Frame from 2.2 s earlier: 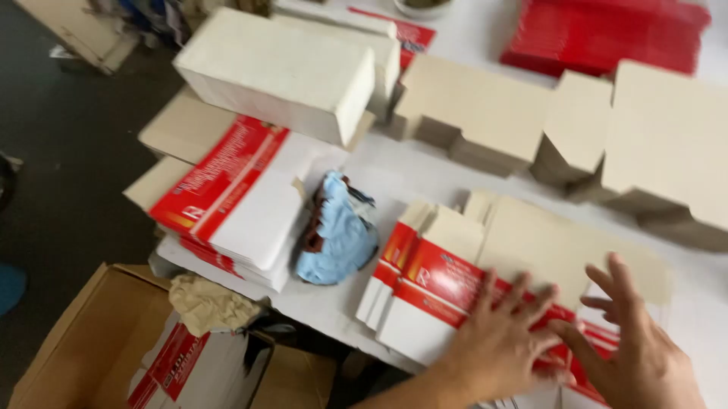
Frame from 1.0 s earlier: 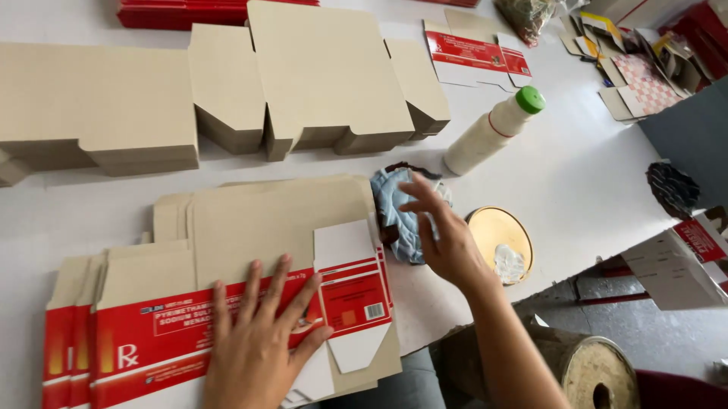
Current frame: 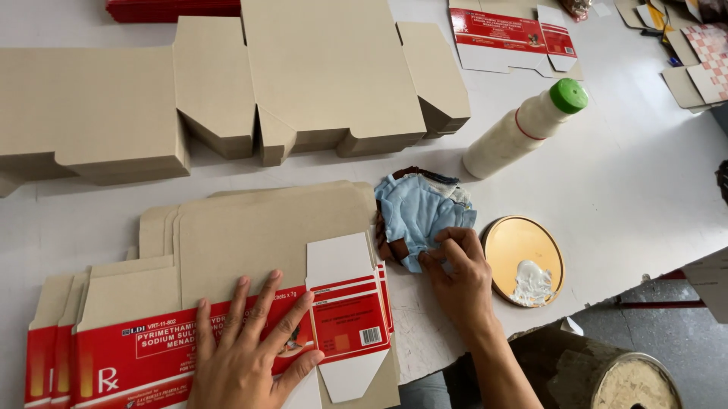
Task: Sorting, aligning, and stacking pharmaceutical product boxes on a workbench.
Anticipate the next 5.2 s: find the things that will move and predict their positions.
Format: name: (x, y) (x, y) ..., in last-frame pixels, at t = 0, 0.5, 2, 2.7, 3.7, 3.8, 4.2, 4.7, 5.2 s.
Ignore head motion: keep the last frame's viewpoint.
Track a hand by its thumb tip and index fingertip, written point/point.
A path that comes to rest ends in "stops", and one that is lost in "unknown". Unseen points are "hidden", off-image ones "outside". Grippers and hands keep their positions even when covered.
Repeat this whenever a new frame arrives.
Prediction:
stack of folded red and white cartons: (227, 307) (227, 307) (227, 307) (227, 307) (227, 307) (251, 325) outside outside (279, 327)
left hand: (314, 362)/(305, 298) (315, 361)/(299, 296) (327, 350)/(313, 284) (340, 346)/(324, 280) (140, 336)/(61, 285) (54, 359)/outside outside outside outside
right hand: (424, 255)/(437, 253) (421, 280)/(445, 255) (686, 335)/(660, 340) (457, 345)/(460, 351) unknown

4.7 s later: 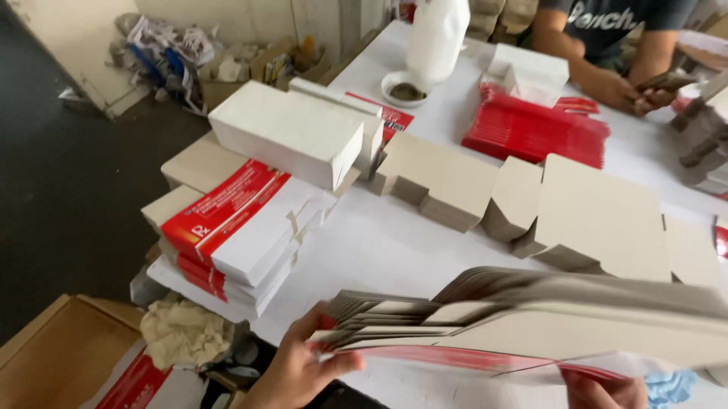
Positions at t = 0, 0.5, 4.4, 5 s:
stack of folded red and white cartons: (512, 329) (509, 312) (323, 231) (251, 163)
left hand: (356, 357)/(349, 312) (384, 322)/(358, 255) (237, 296)/(223, 254) (204, 225)/(161, 202)
right hand: (574, 379)/(588, 332) (550, 352)/(556, 333) (445, 210)/(461, 144) (293, 108)/(288, 64)

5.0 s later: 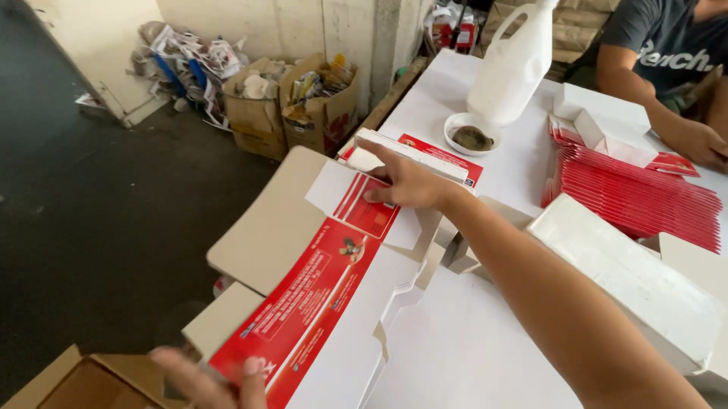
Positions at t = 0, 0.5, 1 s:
stack of folded red and white cartons: (318, 284) (324, 281) (301, 301)
large white wrapped block: (626, 278) (626, 278) (594, 294)
left hand: (250, 370)/(193, 339) (257, 396)/(251, 364) (231, 393)/(262, 366)
right hand: (368, 198)/(360, 138) (495, 201)/(487, 157) (587, 346)/(611, 265)

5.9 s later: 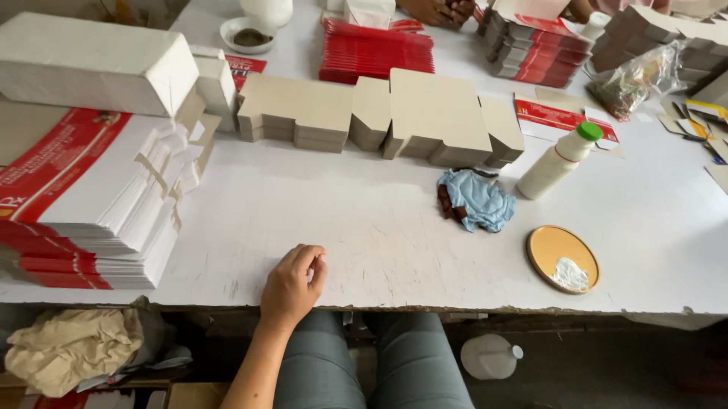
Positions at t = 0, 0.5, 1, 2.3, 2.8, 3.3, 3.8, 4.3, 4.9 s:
light blue and brown rag: (475, 199) (475, 199) (475, 199) (475, 199) (479, 202) (503, 198) stops
left hand: (321, 253)/(321, 251) (319, 254)/(319, 251) (321, 261)/(321, 260) (373, 241)/(373, 228) (455, 225)/(450, 198) (412, 164)/(411, 149) (262, 124)/(230, 103) (248, 110)/(228, 107) (314, 54)/(294, 23)

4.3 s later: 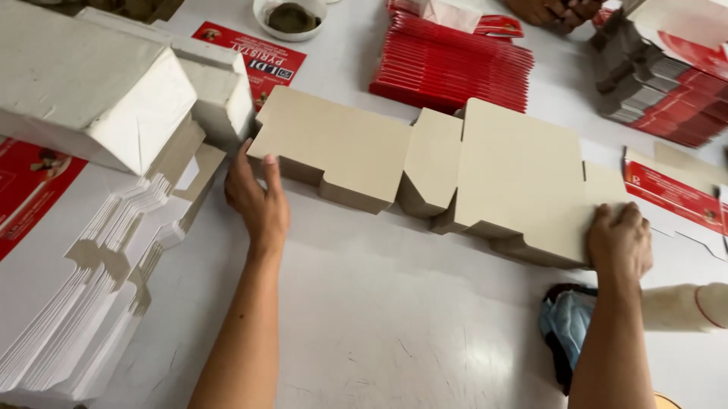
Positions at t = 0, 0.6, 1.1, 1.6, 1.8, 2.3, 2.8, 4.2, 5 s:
bunch of unfolded carton blanks: (438, 165) (448, 154) (502, 179) (518, 192) (491, 224) (351, 407) outside outside outside
single red and white carton blank: hidden hidden hidden hidden hidden hidden (291, 375) (249, 390) hidden
left hand: (273, 158)/(249, 144) (376, 114)/(354, 72) (518, 235)/(537, 221) (477, 158)/(448, 148) (444, 218)/(426, 188) (237, 401)/(254, 350) (288, 396)/(275, 330) outside/(316, 371) outside/(347, 369)
right hand: (602, 207)/(630, 207) (601, 211)/(636, 205) (614, 188)/(628, 168) (550, 205)/(602, 175) (554, 240)/(603, 202) (420, 408)/(399, 385) outside outside outside

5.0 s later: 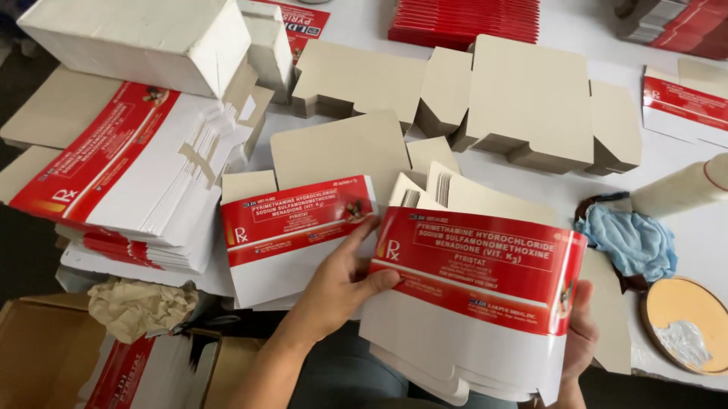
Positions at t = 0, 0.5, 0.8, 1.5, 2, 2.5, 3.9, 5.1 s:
bunch of unfolded carton blanks: (478, 284) (521, 280) (473, 281) (483, 293) (536, 293) (455, 279) (453, 275) (494, 288)
single red and white carton blank: hidden hidden hidden hidden (419, 288) (315, 218) hidden hidden
left hand: (396, 274)/(377, 218) (264, 251)/(242, 209) (321, 260)/(323, 223) (335, 251)/(320, 202) (341, 238)/(340, 218) (340, 239)/(341, 220) (352, 252)/(369, 253) (297, 240)/(269, 198)
right hand: (595, 287)/(554, 270) (652, 306)/(620, 289) (595, 284)/(554, 267) (606, 292)/(570, 277) (627, 306)/(603, 288) (563, 270)/(518, 259) (544, 260)/(500, 242) (625, 293)/(589, 274)

